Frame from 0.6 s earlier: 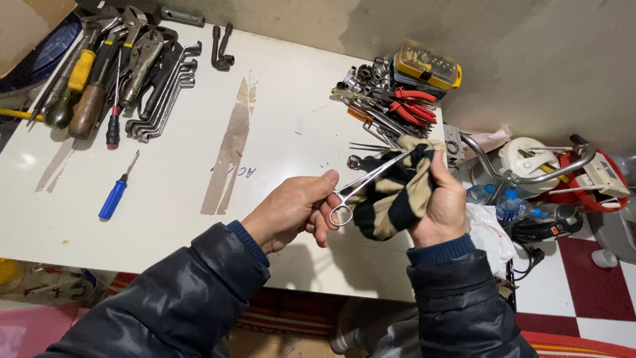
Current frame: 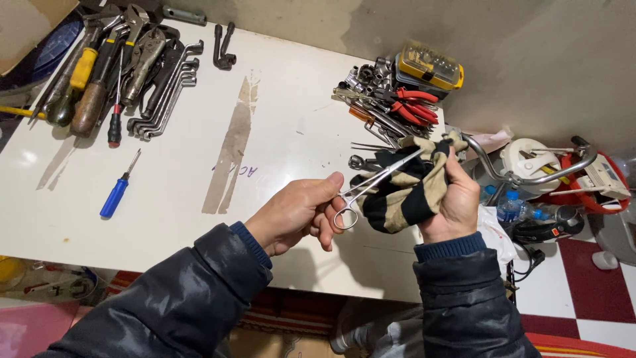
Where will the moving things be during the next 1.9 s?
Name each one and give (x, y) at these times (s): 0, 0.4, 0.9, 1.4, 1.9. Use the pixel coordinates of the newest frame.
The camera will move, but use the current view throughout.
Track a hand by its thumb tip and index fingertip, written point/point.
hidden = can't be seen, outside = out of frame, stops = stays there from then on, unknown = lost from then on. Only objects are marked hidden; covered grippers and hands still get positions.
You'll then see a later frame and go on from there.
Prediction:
black and beige striped cloth: (410, 189) (371, 208) (371, 206) (370, 208) (358, 216)
left hand: (340, 174)/(343, 209) (344, 172)/(346, 204) (344, 177)/(345, 208) (351, 181)/(341, 209) (345, 189)/(337, 196)
right hand: (443, 140)/(428, 138) (378, 165)/(372, 171) (372, 148)/(363, 177) (373, 158)/(371, 180) (356, 180)/(356, 181)

